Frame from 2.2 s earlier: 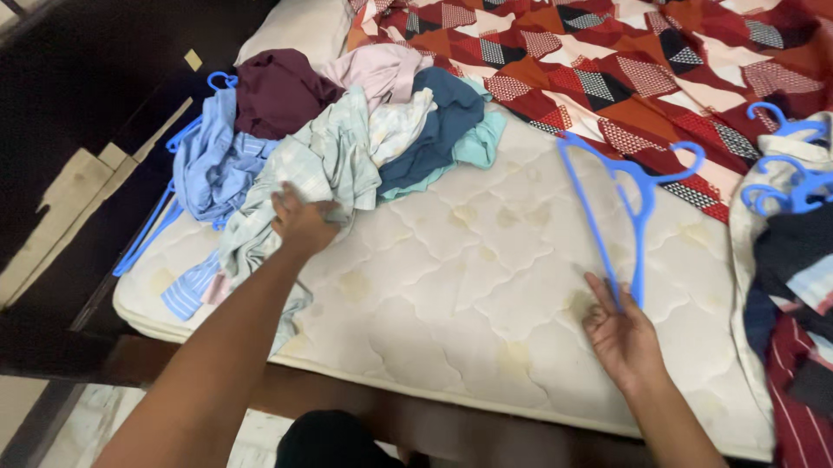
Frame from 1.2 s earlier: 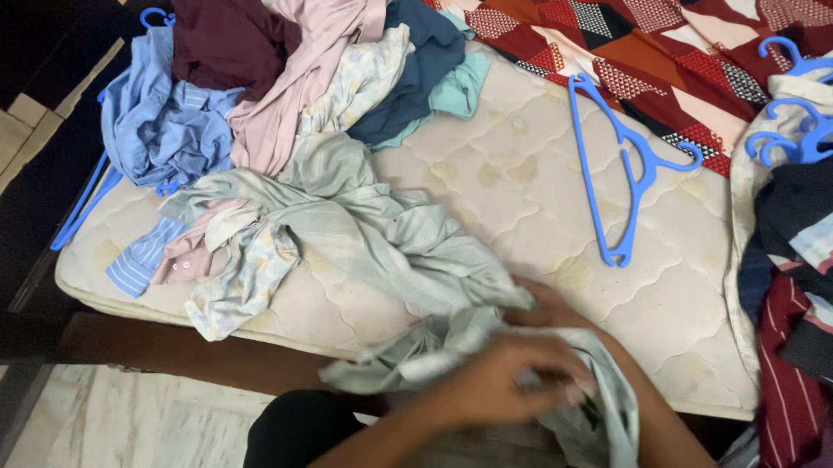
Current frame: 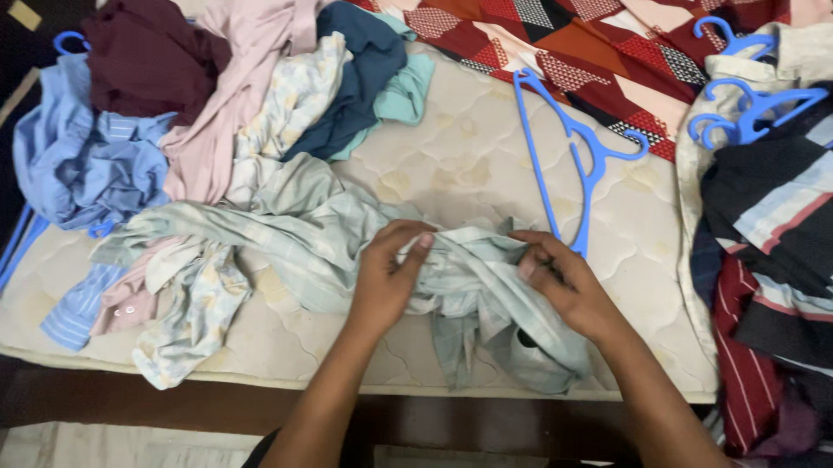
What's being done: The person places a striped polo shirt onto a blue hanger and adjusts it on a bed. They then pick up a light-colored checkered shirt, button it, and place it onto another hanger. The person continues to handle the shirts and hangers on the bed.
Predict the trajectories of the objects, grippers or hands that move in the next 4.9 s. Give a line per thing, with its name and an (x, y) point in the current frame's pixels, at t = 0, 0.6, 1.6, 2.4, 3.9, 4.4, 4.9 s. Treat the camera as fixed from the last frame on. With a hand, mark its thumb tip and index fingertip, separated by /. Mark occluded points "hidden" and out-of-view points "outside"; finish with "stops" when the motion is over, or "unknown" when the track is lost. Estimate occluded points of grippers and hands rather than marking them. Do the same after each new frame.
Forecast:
pale green checkered shirt: (404, 266) (409, 260) (397, 256) (401, 275) (673, 393) (471, 196) (518, 258)
left hand: (433, 239)/(436, 236) (467, 288)/(457, 265) (431, 244)/(445, 247) (426, 264)/(443, 218) (542, 379)/(559, 330) (331, 238)/(340, 223) (354, 266)/(350, 232)
right hand: (518, 275)/(516, 239) (527, 242)/(549, 260) (538, 230)/(534, 261) (489, 263)/(509, 226) unknown

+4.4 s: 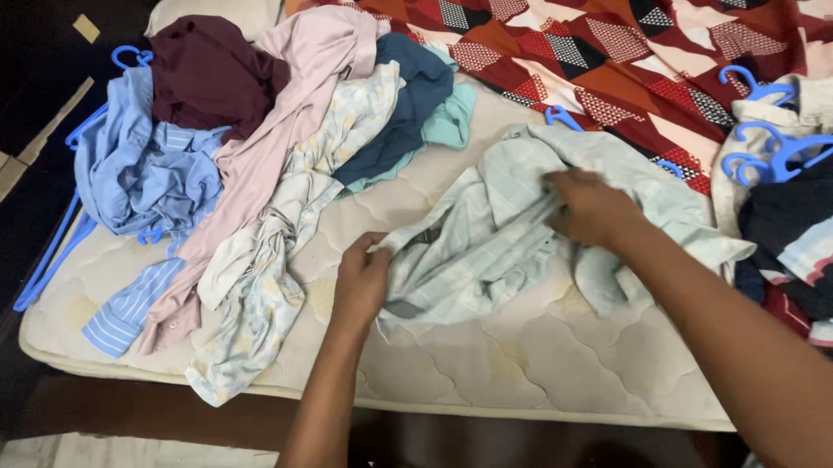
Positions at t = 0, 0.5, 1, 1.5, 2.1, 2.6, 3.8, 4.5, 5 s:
blue plastic hanger: (562, 120) (562, 120) (562, 120) (499, 92) (334, 184) stops
pale green checkered shirt: (534, 221) (578, 283) (581, 303) (569, 297) (556, 299) (558, 307) (485, 225) (510, 230) (532, 251)
left hand: (390, 253)/(396, 240) (405, 282)/(402, 249) (409, 287)/(423, 269) (409, 281)/(420, 259) (395, 252)/(408, 240) (416, 248)/(420, 241) (390, 223)/(367, 203) (399, 245)/(398, 218) (412, 253)/(430, 227)
right hand: (554, 228)/(549, 184) (575, 411)/(549, 349) (611, 203)/(674, 175) (539, 88)/(535, 66) (421, 202)/(394, 190) (503, 197)/(492, 177) (480, 157)/(474, 102) (713, 244)/(733, 239) (609, 236)/(630, 206)

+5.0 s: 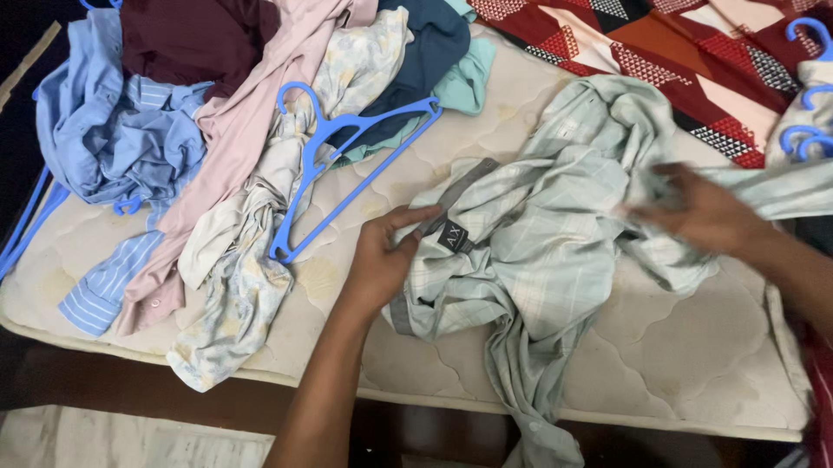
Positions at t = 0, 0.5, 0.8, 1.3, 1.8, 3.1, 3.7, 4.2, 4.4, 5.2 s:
blue plastic hanger: (341, 159) (341, 159) (341, 159) (341, 159) (336, 166) (499, 226) (498, 271) (480, 247) (505, 255) (535, 231)
pale green checkered shirt: (553, 234) (550, 189) (561, 199) (585, 237) (563, 227) (605, 230) (600, 213) stops
left hand: (418, 240)/(439, 210) (396, 207)/(362, 156) (411, 253)/(391, 195) (378, 270)/(383, 234) (318, 237)/(321, 220) (393, 249)/(399, 227) (381, 238)/(362, 188) (402, 219)/(385, 187) (390, 227)/(374, 234) (394, 120)/(383, 114)
right hand: (639, 214)/(663, 180) (642, 56)/outside (558, 276)/(619, 236) (690, 341)/(693, 328) (381, 279)/(385, 261) (574, 294)/(545, 310) (590, 313)/(584, 337) (557, 294)/(528, 313) (602, 297)/(576, 318) (605, 274)/(577, 300)

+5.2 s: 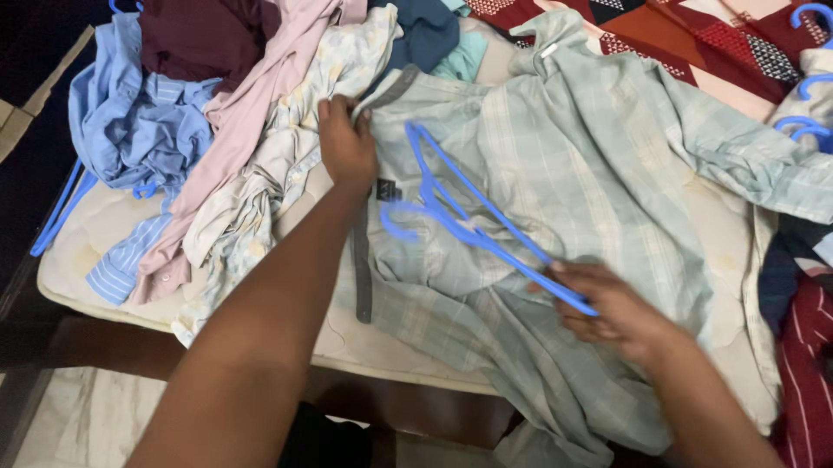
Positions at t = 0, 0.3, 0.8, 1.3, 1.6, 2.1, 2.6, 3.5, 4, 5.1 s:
blue plastic hanger: (475, 221) (418, 217) (381, 208) (384, 209) (380, 205) (383, 199) (387, 182) stops
pale green checkered shirt: (566, 208) (574, 223) (539, 224) (544, 231) (542, 236) (549, 231) (551, 235) (545, 228) (571, 248) (533, 198)
left hand: (366, 114)/(356, 109) (373, 195)/(362, 193) (324, 261)/(345, 255) (397, 332)/(397, 321) (403, 320)/(406, 321) (414, 246)/(450, 262) (442, 300)/(437, 231) (417, 278)/(416, 248) (398, 225)/(388, 221) (424, 241)/(405, 193)
right hand: (551, 265)/(526, 289) (471, 276)/(474, 302) (424, 285)/(418, 266) (421, 285)/(427, 252) (412, 293)/(421, 265) (441, 298)/(457, 251) (480, 269)/(476, 243) (719, 287)/(737, 283) (769, 283)/(779, 279) (558, 253)/(570, 248)

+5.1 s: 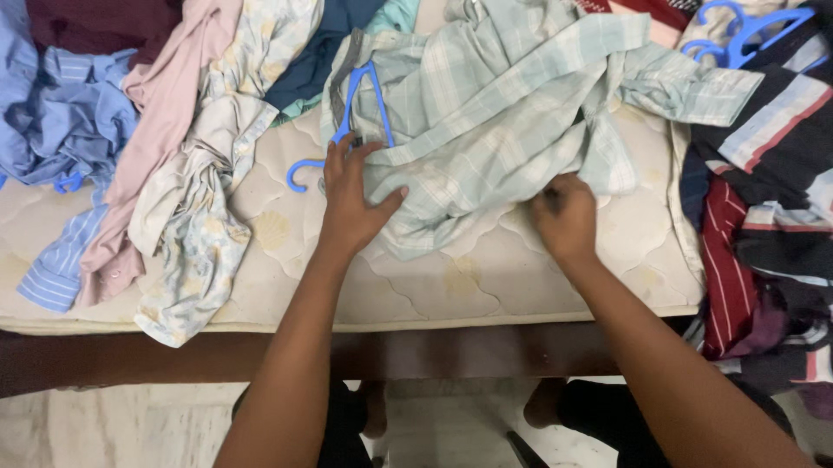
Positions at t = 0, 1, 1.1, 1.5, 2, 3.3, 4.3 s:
pale green checkered shirt: (508, 137) (503, 165) (506, 155) (491, 149) (476, 170) (499, 174) (477, 150)
left hand: (404, 195)/(378, 147) (362, 198)/(343, 165) (376, 206)/(357, 174) (385, 211)/(364, 184) (382, 186)/(348, 160) (359, 200)/(353, 172) (372, 195)/(361, 168)
right hand: (535, 189)/(545, 183) (508, 241)/(513, 231) (475, 179)/(477, 177) (410, 54)/(412, 21) (393, 70)/(379, 56) (751, 115)/(761, 110) outside

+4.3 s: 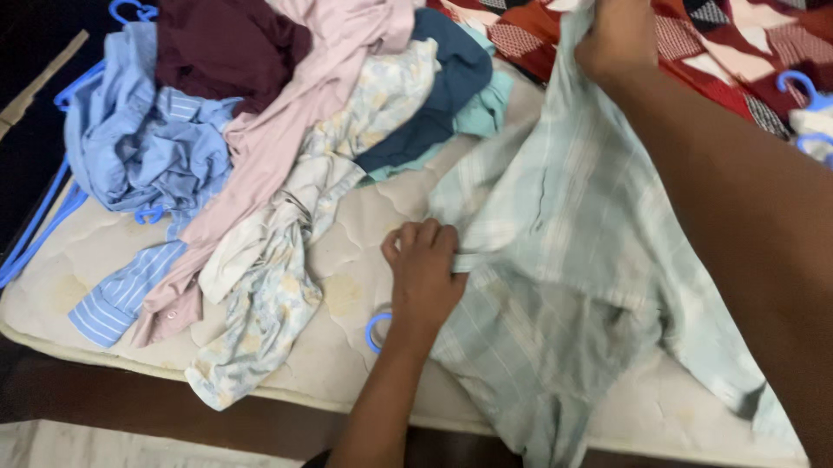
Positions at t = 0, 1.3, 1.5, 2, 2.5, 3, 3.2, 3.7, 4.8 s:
pale green checkered shirt: (566, 247) (568, 254) (564, 249) (554, 252) (565, 262) (589, 261) (564, 268) (589, 270) (580, 275)
left hand: (459, 274)/(456, 247) (424, 263)/(420, 232) (427, 262)/(416, 234) (470, 280)/(481, 252) (459, 274)/(457, 266) (455, 276)/(449, 268) (454, 275)/(450, 266) (445, 274)/(445, 266) (390, 312)/(404, 293)
right hand: (580, 68)/(581, 36) (732, 196)/(727, 157) (692, 196)/(688, 168) (577, 234)/(571, 218) (728, 330)/(741, 309) (735, 243)/(760, 211) (657, 233)/(690, 216) (773, 246)/(790, 242) (704, 276)/(708, 274)

